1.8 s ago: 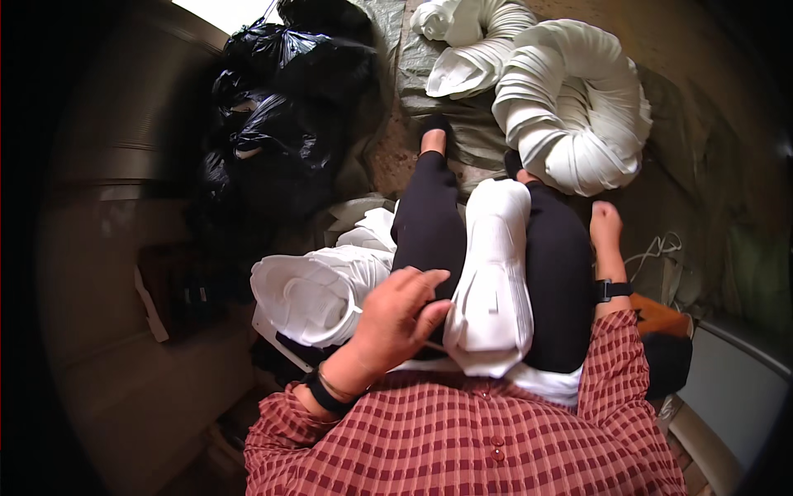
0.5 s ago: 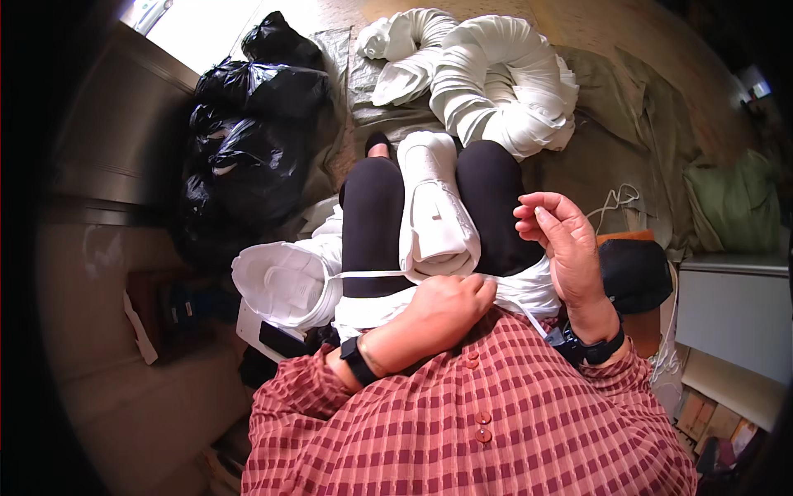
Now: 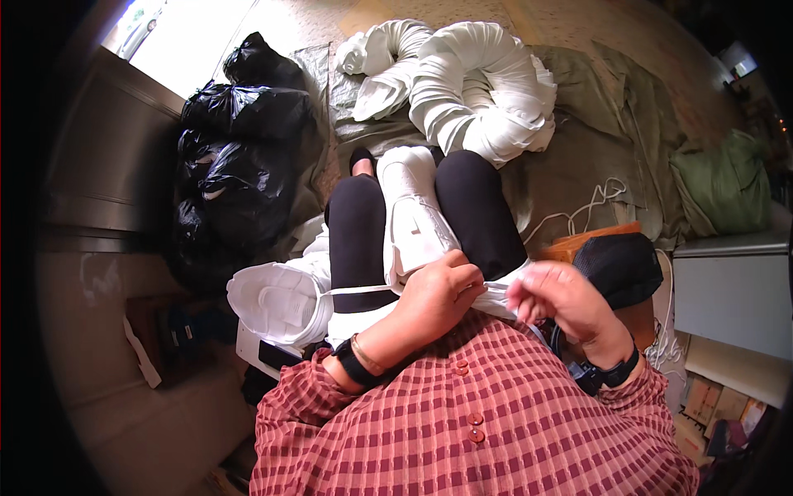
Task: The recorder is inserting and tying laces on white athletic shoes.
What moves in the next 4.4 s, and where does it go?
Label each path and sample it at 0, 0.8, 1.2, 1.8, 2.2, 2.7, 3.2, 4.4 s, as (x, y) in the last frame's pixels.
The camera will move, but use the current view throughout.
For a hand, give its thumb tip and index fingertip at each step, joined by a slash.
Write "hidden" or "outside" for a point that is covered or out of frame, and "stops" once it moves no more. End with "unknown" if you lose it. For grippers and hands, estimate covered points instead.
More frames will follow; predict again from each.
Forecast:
white flat shoelace: (493, 288) (402, 184) (419, 191) (401, 187) (399, 191) (399, 194) (405, 193) (380, 198)
left hand: (478, 291)/(474, 285) (129, 258)/(124, 240) (328, 205)/(337, 193) (382, 234)/(371, 229) (356, 262)/(349, 256) (382, 227)/(382, 226) (393, 216)/(395, 219) (426, 223)/(421, 212)
right hand: (522, 274)/(503, 289) (706, 155)/(706, 160) (510, 210)/(488, 210) (435, 151)/(432, 145) (443, 204)/(444, 200) (437, 205)/(439, 204) (442, 200)/(439, 197) (440, 205)/(440, 206)

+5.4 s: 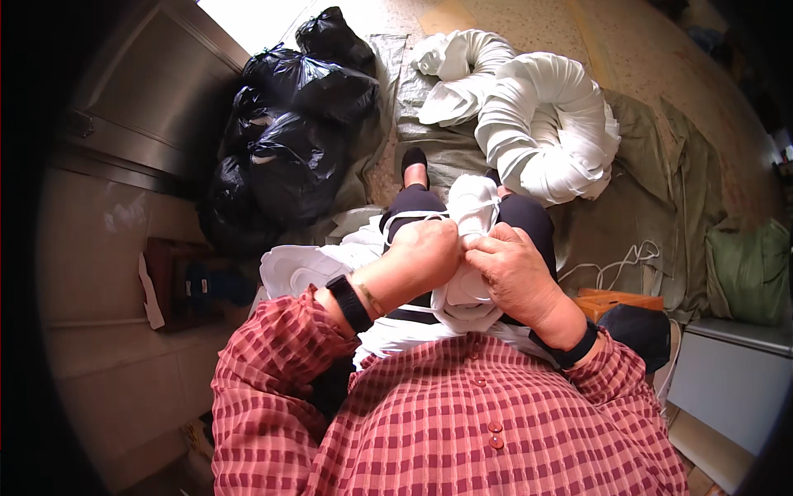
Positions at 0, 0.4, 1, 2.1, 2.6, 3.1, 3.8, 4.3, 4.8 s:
white flat shoelace: (434, 218) (436, 218) (435, 216) (457, 211) (451, 213) (465, 232) (467, 214) (454, 213) (365, 118)
left hand: (451, 252)/(440, 252) (451, 251)/(442, 250) (455, 252)/(450, 252) (439, 220)/(443, 218) (417, 203)/(433, 213) (441, 228)/(445, 222) (476, 238)/(476, 223) (465, 240)/(470, 233) (473, 286)/(476, 284)
right hand: (480, 269)/(467, 259) (471, 274)/(465, 258) (461, 253)/(463, 242) (487, 245)/(471, 231) (460, 286)/(448, 263) (485, 226)/(475, 228) (479, 243)/(474, 229) (488, 224)/(497, 204) (357, 239)/(329, 219)

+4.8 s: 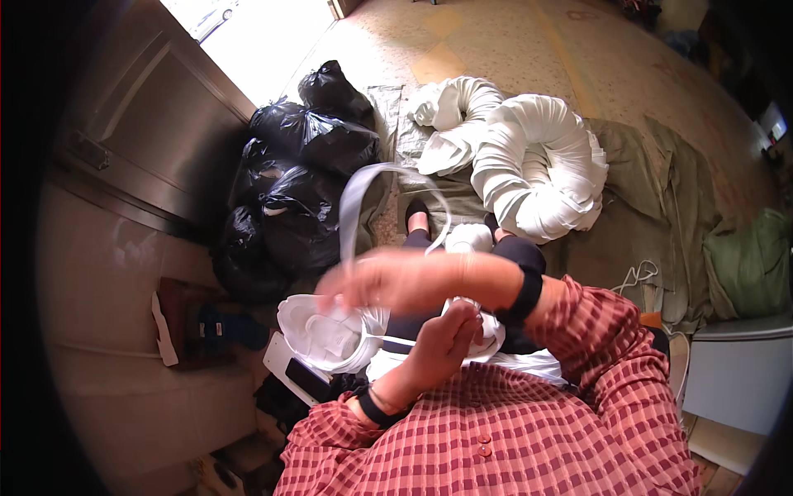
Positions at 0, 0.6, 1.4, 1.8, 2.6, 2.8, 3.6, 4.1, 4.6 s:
white athletic shoe upper: (472, 301) (462, 294) (458, 292) (466, 282) (470, 286) (469, 284) (468, 283) (468, 285) (463, 294)
white flat shoelace: (372, 180) (307, 216) (401, 303) (447, 294) (455, 292) (454, 288) (454, 286) (455, 286) (441, 295)
left hand: (474, 323)/(477, 320) (175, 204)/(185, 204) (366, 294)/(373, 264) (460, 325)/(465, 314) (469, 307)/(477, 293) (468, 307)/(480, 293) (467, 314)/(483, 295) (468, 311)/(481, 295) (464, 346)/(461, 338)
right hand: (370, 286)/(345, 269) (447, 303)/(457, 243) (453, 343)/(446, 332) (503, 297)/(484, 278) (475, 267)/(474, 259) (478, 260)/(483, 253) (487, 257)/(493, 247) (481, 279)/(481, 271) (463, 276)/(473, 261)

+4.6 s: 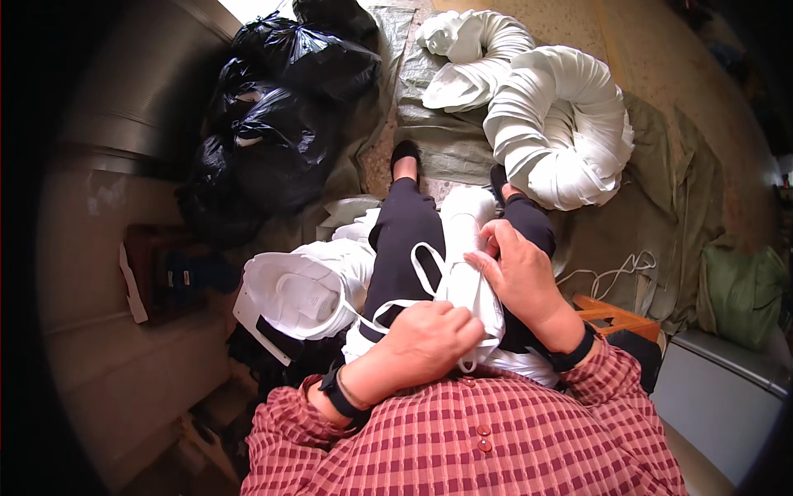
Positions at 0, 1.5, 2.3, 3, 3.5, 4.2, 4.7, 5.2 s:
white athletic shoe upper: (468, 273) (466, 281) (466, 281) (468, 283) (469, 286) (474, 290) (474, 290) (467, 289)
white flat shoelace: (444, 275) (464, 262) (466, 265) (469, 263) (469, 262) (470, 257) (461, 260) (328, 374)
left hand: (463, 340)/(462, 332) (158, 264)/(164, 255) (429, 279)/(433, 273) (446, 285)/(432, 266) (442, 284)/(447, 273) (475, 283)/(472, 276) (455, 278)/(456, 271) unknown
right hand: (473, 254)/(487, 236) (714, 237)/(703, 232) (499, 273)/(499, 268) (495, 298)/(504, 270) (499, 285)/(495, 272) (485, 277)/(481, 266) (471, 298)/(486, 221) (458, 306)/(448, 252)

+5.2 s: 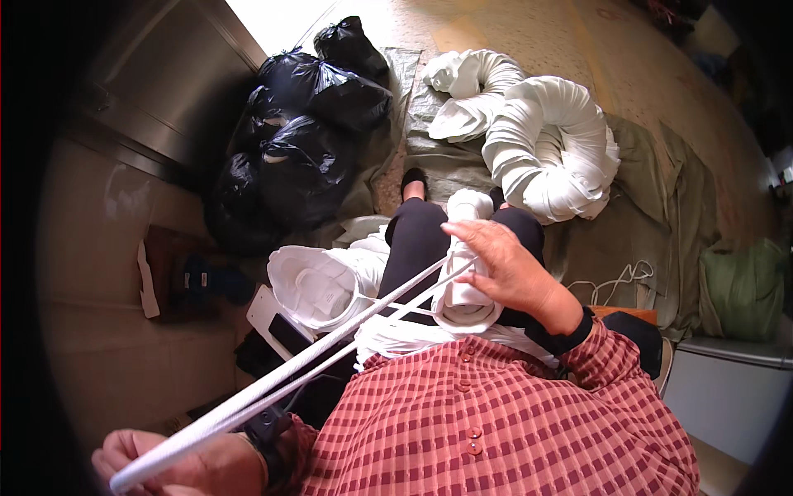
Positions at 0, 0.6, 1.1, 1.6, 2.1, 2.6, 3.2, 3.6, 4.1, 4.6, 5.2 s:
white flat shoelace: (341, 337) (449, 294) (435, 325) (520, 252) (469, 260) (469, 263) (468, 272) (467, 274) (468, 276) (477, 273) (477, 265)
right hand: (460, 282)/(449, 230) (461, 307)/(455, 297) (451, 331)/(451, 322) (608, 217)/(579, 226) (679, 243)/(677, 238) (627, 212)/(621, 207) (501, 266)/(500, 260) (498, 259)/(500, 256) (494, 266)/(495, 263) (498, 282)/(499, 258) (495, 281)/(487, 262)

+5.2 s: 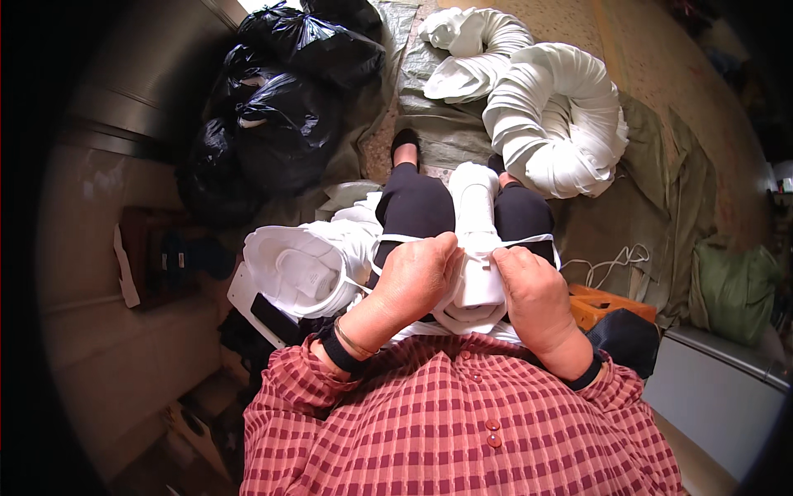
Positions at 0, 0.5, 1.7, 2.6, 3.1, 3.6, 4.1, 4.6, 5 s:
white flat shoelace: (477, 246) (474, 246) (462, 241) (460, 242) (463, 241) (463, 241) (484, 239) (426, 213) (481, 240)
left hand: (460, 252)/(444, 255) (440, 271)/(439, 261) (448, 285)/(460, 264) (458, 271)/(471, 247) (457, 262)/(464, 253) (463, 267)/(464, 258) (488, 259)/(488, 252) (243, 97)/(269, 82) (455, 271)/(459, 254)
right hand: (504, 275)/(497, 254) (483, 339)/(482, 332) (495, 255)/(492, 242) (495, 271)/(495, 250) (494, 264)/(496, 256) (491, 264)/(493, 256) (516, 267)/(512, 250) (497, 265)/(494, 256) (492, 264)/(488, 251)

